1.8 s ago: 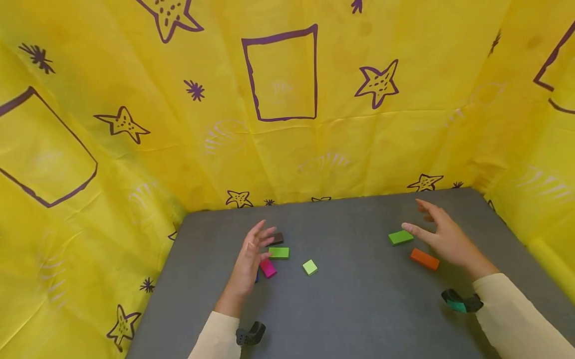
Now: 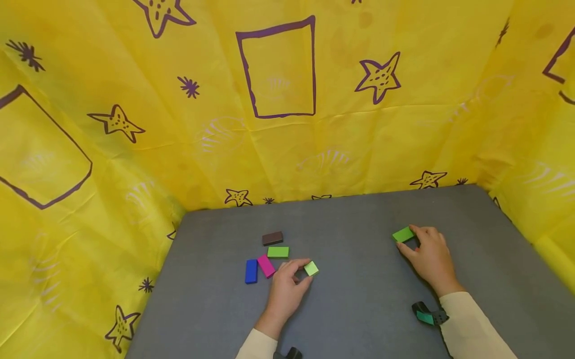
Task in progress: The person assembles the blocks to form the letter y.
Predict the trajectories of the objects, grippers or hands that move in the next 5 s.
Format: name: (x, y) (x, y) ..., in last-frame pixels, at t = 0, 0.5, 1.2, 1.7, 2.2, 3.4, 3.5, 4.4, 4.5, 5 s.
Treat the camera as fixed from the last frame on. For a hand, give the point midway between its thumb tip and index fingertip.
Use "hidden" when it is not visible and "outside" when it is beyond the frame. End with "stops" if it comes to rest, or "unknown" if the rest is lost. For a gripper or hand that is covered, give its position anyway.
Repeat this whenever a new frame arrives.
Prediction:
small light green square block: (311, 268) (310, 268) (312, 263) (316, 254) (325, 249) (328, 253) stops
green rectangular block: (403, 234) (404, 234) (392, 233) (378, 237) (359, 236) (341, 241) stops
left hand: (309, 272) (307, 271) (309, 266) (313, 257) (322, 251) (326, 255) stops
right hand: (405, 238) (407, 237) (394, 236) (380, 240) (359, 237) (343, 243) stops

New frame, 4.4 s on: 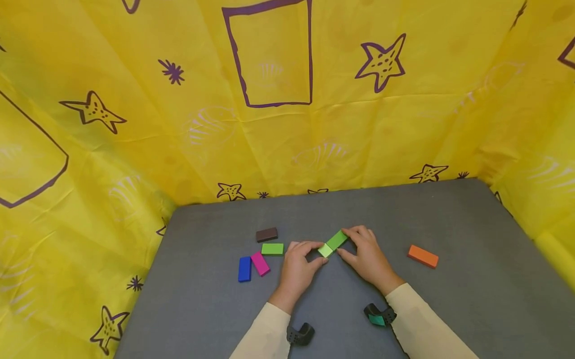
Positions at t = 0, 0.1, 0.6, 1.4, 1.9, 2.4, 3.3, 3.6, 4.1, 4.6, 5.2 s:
left hand: (324, 253) (324, 253) (324, 253) (325, 254) (342, 269) unknown
right hand: (339, 242) (339, 242) (338, 242) (345, 240) (367, 232) (406, 231) (426, 248) (416, 252) (407, 261) (410, 258) (411, 255)

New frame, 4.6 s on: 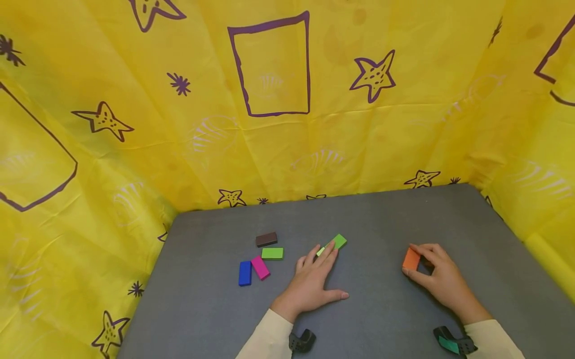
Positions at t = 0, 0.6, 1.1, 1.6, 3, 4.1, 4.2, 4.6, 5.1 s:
orange rectangular block: (411, 259) (410, 257) (408, 251) (400, 242) (374, 233) (358, 226) (357, 226) (355, 228) (353, 230)
right hand: (406, 260) (406, 257) (404, 251) (397, 244) (372, 232) (356, 227) stops

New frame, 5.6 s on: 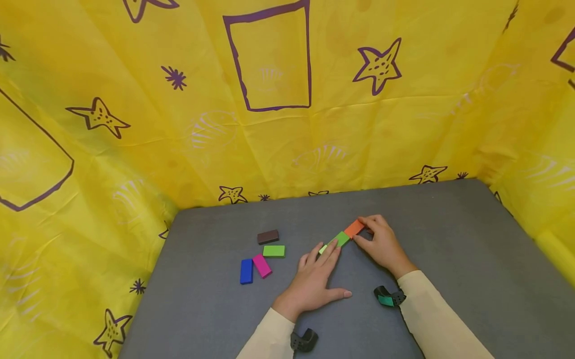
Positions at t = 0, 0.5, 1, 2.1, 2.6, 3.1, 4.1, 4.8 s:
right hand: (356, 228) (356, 229) (355, 229) (351, 236) (345, 251) (331, 266) (327, 278) unknown

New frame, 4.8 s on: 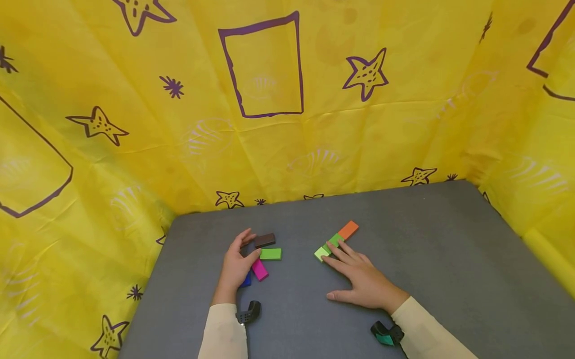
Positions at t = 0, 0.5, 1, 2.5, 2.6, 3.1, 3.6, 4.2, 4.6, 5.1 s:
brown rectangular block: (264, 240) (264, 241) (256, 240) (257, 238) (256, 237) (254, 235) (252, 232) (253, 231) (257, 231) (272, 231)
left hand: (251, 240) (251, 241) (244, 238) (251, 237) (250, 236) (248, 236) (246, 233) (248, 233) (251, 232) (267, 232)

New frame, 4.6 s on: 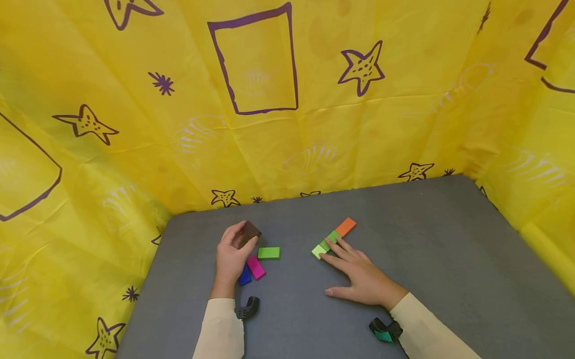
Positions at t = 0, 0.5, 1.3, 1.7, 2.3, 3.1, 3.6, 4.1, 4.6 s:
brown rectangular block: (252, 230) (268, 230) (291, 229) (302, 229) (309, 233) stops
left hand: (247, 231) (263, 231) (288, 230) (299, 230) (306, 233) (307, 235) unknown

